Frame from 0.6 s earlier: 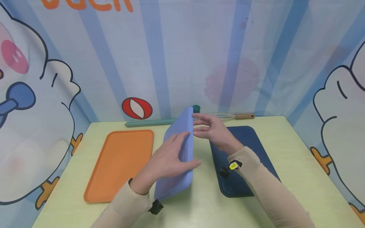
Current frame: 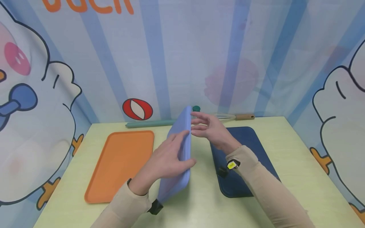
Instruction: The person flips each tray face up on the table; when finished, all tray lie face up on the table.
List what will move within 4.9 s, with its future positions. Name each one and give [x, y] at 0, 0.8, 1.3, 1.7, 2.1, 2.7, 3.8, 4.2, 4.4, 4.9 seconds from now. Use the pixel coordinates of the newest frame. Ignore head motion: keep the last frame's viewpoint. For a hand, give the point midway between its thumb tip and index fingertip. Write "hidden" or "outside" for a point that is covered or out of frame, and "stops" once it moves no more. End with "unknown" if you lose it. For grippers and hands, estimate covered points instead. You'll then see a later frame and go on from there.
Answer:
light blue tray: [176, 155] [177, 153] [180, 152] [186, 152] [193, 153] [194, 154] [189, 151] [186, 150] [185, 149] [183, 146]
left hand: [191, 141] [187, 139] [187, 137] [186, 138] [185, 140] [179, 143] [169, 145] [165, 143] [164, 143] [160, 142]
right hand: [190, 121] [186, 119] [185, 118] [182, 120] [180, 123] [176, 128] [191, 133] [199, 136] [202, 138] [203, 141]

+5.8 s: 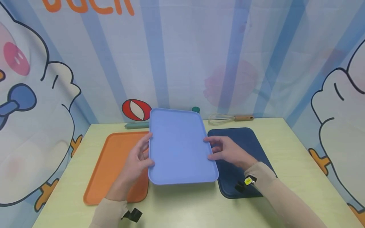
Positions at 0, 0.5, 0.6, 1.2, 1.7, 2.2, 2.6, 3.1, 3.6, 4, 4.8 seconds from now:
light blue tray: [180, 145] [180, 146] [180, 147] [180, 149] [181, 151] [181, 153] [180, 155] [181, 157] [182, 159] stops
left hand: [156, 143] [156, 145] [156, 146] [157, 149] [157, 152] [157, 155] [157, 156] [157, 157] stops
right hand: [204, 146] [204, 148] [205, 148] [205, 150] [205, 152] [205, 153] [204, 154] [205, 156] stops

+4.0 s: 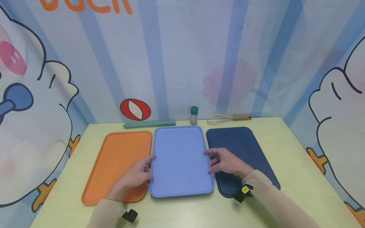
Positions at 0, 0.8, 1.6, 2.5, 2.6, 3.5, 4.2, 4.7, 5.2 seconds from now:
left hand: [156, 160] [157, 159] [159, 161] [160, 161] [160, 162] [161, 163] [166, 162] [179, 162] [201, 165]
right hand: [203, 158] [204, 158] [203, 157] [204, 158] [204, 158] [204, 158] [209, 154] [219, 148] [233, 144]

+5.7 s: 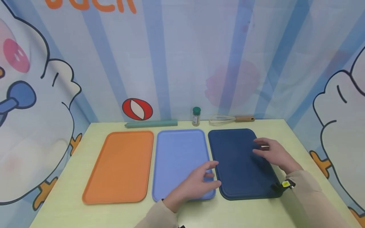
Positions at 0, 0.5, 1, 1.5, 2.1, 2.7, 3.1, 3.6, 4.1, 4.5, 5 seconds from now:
left hand: [217, 166] [221, 166] [225, 168] [229, 170] [232, 171] [230, 168] [230, 168] [231, 170] stops

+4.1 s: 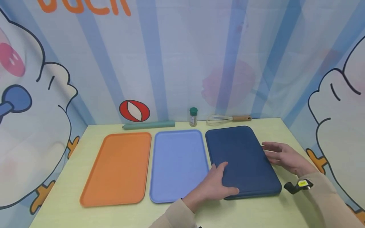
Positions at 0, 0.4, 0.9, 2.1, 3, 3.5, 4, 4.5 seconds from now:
dark navy tray: [242, 161] [242, 159] [243, 158] [245, 154] [244, 152] [243, 151] [241, 151] [238, 151]
left hand: [229, 169] [229, 169] [230, 169] [228, 168] [228, 168] [227, 168] [226, 161] [231, 152]
right hand: [255, 145] [257, 144] [263, 146] [260, 135] [256, 130] [253, 129] [249, 127] [245, 125]

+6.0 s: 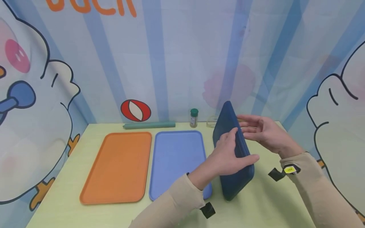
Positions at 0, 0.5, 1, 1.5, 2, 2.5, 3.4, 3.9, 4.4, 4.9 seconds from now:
dark navy tray: [232, 150] [236, 151] [237, 150] [239, 153] [241, 155] [242, 155] [243, 153] [239, 151] stops
left hand: [241, 138] [240, 137] [241, 138] [238, 141] [232, 146] [228, 145] [222, 148] [219, 148] [216, 148] [214, 149]
right hand: [234, 125] [231, 125] [229, 127] [227, 130] [223, 133] [221, 135] [233, 139] [246, 141] [249, 148] [251, 148]

